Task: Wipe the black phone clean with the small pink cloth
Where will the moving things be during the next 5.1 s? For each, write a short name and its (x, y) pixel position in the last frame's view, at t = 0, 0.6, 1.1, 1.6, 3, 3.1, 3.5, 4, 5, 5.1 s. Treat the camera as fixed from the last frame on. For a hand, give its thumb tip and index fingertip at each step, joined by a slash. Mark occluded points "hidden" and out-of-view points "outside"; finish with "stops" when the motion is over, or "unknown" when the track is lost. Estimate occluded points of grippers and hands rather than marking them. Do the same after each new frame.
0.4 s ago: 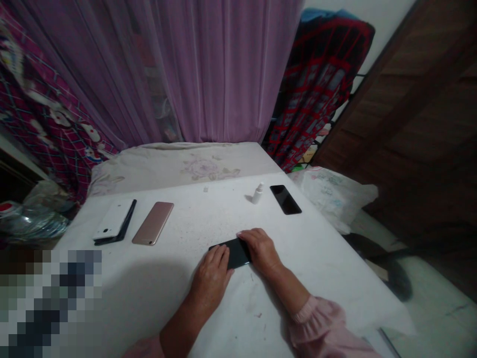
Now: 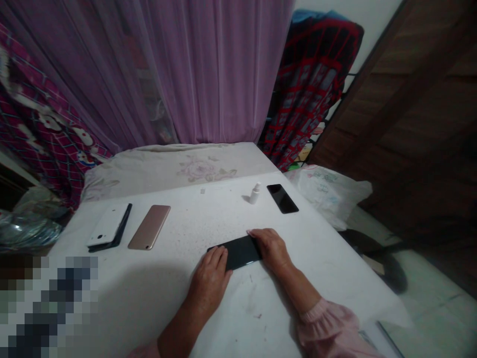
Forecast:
black phone: (234, 254) (234, 253) (233, 254) (233, 253) (236, 251) (236, 252) (234, 250) (242, 254) (262, 231) (253, 236)
small pink cloth: (249, 232) (250, 251) (252, 245) (248, 234) (258, 238) (260, 237) (261, 239) (261, 242) (262, 249) (261, 248)
left hand: (227, 266)/(228, 251) (227, 267)/(230, 250) (227, 266)/(228, 250) (228, 265)/(229, 249) (228, 264)/(224, 245) (228, 265)/(219, 241) (228, 262)/(222, 243) (234, 268)/(231, 240) (222, 260)/(222, 237) (222, 258)/(218, 234)
right hand: (255, 237)/(246, 233) (263, 262)/(249, 251) (261, 253)/(250, 244) (256, 240)/(247, 234) (264, 244)/(257, 237) (267, 243)/(262, 236) (267, 243)/(266, 231) (255, 275)/(242, 234) (267, 247)/(272, 225) (258, 252)/(262, 227)

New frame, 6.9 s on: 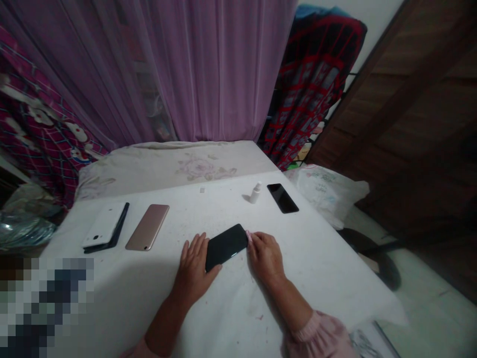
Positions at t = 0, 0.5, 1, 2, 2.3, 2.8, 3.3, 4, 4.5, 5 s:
small pink cloth: (249, 236) (229, 230) (226, 231) (244, 231) (231, 253) (233, 257) (235, 263) (251, 254) (238, 225) (241, 236)
right hand: (251, 241)/(246, 233) (232, 235)/(228, 227) (231, 236)/(225, 229) (250, 237)/(243, 229) (238, 258)/(228, 249) (241, 265)/(231, 255) (246, 266)/(236, 260) (258, 253)/(252, 247) (241, 223)/(237, 222) (244, 233)/(239, 232)

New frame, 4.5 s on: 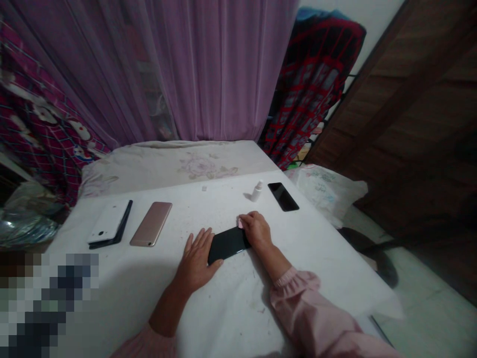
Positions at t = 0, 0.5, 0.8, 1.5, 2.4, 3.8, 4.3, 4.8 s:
black phone: (228, 245) (228, 244) (228, 244) (229, 243) (228, 245) (234, 259) (235, 256) (234, 253)
small pink cloth: (240, 222) (243, 233) (241, 228) (235, 243) (225, 235) (241, 256) (235, 231) (235, 223)
left hand: (217, 258)/(215, 234) (218, 258)/(215, 233) (218, 257)/(216, 233) (219, 258)/(216, 234) (219, 258)/(217, 235) (241, 275)/(223, 243) (242, 277)/(224, 242) (238, 276)/(225, 238)
right hand: (243, 219)/(238, 219) (245, 229)/(241, 228) (244, 226)/(241, 227) (238, 241)/(236, 241) (228, 233)/(226, 233) (245, 254)/(242, 253) (238, 230)/(236, 230) (238, 221)/(237, 221)

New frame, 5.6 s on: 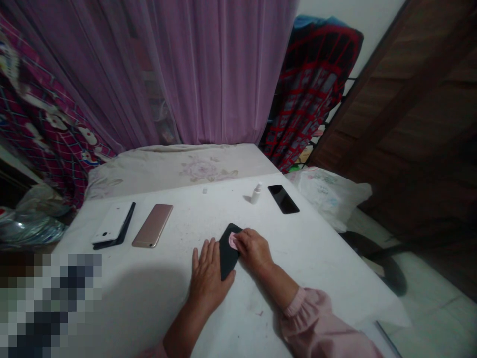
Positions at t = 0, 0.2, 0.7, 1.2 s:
small pink cloth: (233, 241) (238, 228) (235, 224) (232, 224)
right hand: (236, 238)/(233, 239) (241, 225)/(239, 227) (238, 223)/(237, 226) (235, 221)/(234, 223)

